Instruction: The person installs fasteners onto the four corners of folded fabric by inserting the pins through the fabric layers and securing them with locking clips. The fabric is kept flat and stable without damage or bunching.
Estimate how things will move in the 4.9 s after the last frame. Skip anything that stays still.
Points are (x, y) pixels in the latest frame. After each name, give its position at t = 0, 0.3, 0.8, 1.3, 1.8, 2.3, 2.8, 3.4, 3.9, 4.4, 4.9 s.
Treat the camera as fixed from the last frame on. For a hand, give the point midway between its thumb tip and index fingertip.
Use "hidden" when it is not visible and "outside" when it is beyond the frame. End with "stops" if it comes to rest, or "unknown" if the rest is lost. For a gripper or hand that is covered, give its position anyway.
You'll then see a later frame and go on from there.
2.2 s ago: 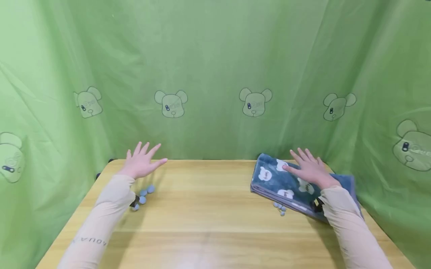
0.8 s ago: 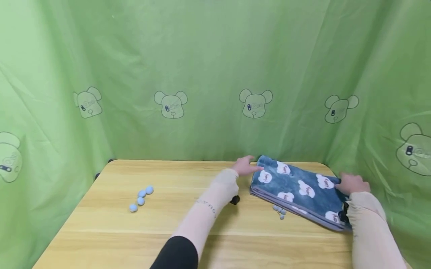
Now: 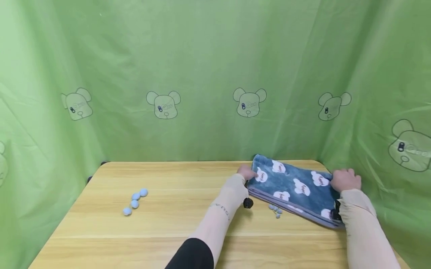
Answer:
folded blue bear-print blanket: (297, 192) (297, 191) (298, 184) (290, 170) (267, 160) (245, 157) (229, 171) (211, 188) (206, 190) stops
left hand: (265, 175) (265, 174) (267, 167) (257, 157) (235, 150) (212, 148) (192, 163) (176, 180) (174, 183) (170, 177) (185, 196)
right hand: (342, 177) (345, 175) (350, 164) (344, 150) (324, 142) (302, 140) (287, 150) (261, 161) (247, 162) (249, 159) (247, 185)

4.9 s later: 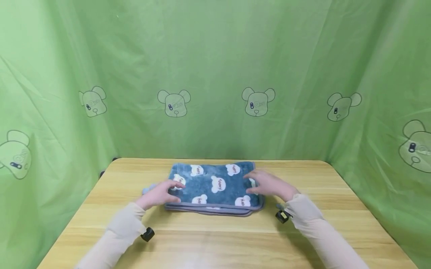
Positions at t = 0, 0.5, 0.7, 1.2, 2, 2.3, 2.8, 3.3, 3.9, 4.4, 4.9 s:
small gray-blue fastener pin: (278, 205) (278, 205) (278, 205) (278, 205) (278, 205) (278, 205) (276, 204) (274, 197) (239, 191) (236, 189) (237, 187)
left hand: (194, 192) (196, 207) (197, 205) (215, 181) (250, 202) (250, 211) (250, 204) (244, 189) (237, 179) (240, 180) (244, 182)
right hand: (255, 183) (256, 205) (256, 205) (267, 188) (285, 200) (286, 204) (285, 205) (280, 197) (249, 189) (246, 186) (249, 183)

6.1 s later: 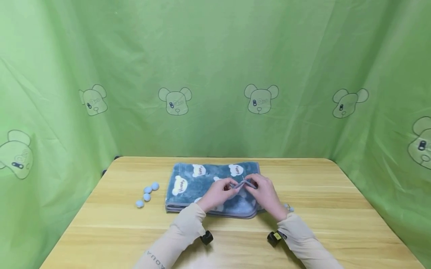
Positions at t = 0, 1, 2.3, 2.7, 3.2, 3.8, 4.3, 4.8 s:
round light-blue fastener cap: (156, 187) (156, 187) (163, 171) (188, 160) (221, 162) (240, 174) (242, 176) (242, 178)
left hand: (249, 188) (174, 180) (177, 169) (201, 159) (233, 161) (253, 172) stops

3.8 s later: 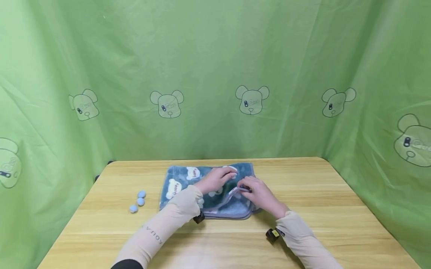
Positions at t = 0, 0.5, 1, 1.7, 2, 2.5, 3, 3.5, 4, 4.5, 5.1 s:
left hand: (247, 173) (248, 174) (247, 176) (248, 179) (249, 180) (246, 180) (247, 187) (237, 177) (207, 169) (203, 168) (237, 186)
right hand: (248, 189) (248, 189) (247, 189) (248, 188) (248, 188) (249, 187) (249, 188) (260, 174) (285, 178) (295, 200) (295, 208)

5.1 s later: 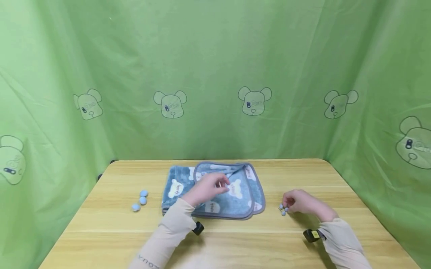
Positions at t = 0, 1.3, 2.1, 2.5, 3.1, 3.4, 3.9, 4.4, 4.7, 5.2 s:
small gray-blue fastener pin: (287, 209) (285, 200) (238, 190) (231, 189) (233, 186) (234, 185) hidden hidden hidden hidden
left hand: (239, 186) (244, 204) (236, 177) (236, 177) (241, 181) (242, 182) (244, 184) (239, 187) (219, 186) (173, 181)
right hand: (296, 208) (293, 200) (248, 190) (242, 188) (245, 184) (247, 183) (246, 179) (245, 185) stops

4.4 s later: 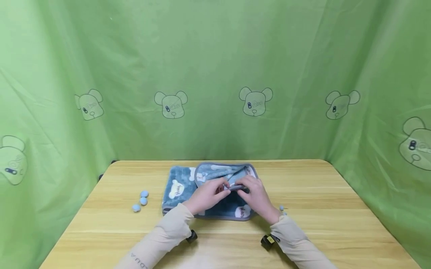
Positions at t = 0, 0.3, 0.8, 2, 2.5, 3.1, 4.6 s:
round light-blue fastener cap: (145, 194) (145, 194) hidden (146, 192) (155, 176) (195, 164) (232, 176)
left hand: (240, 189) (220, 187) (174, 182) (157, 192) (167, 176) (207, 164) (244, 176)

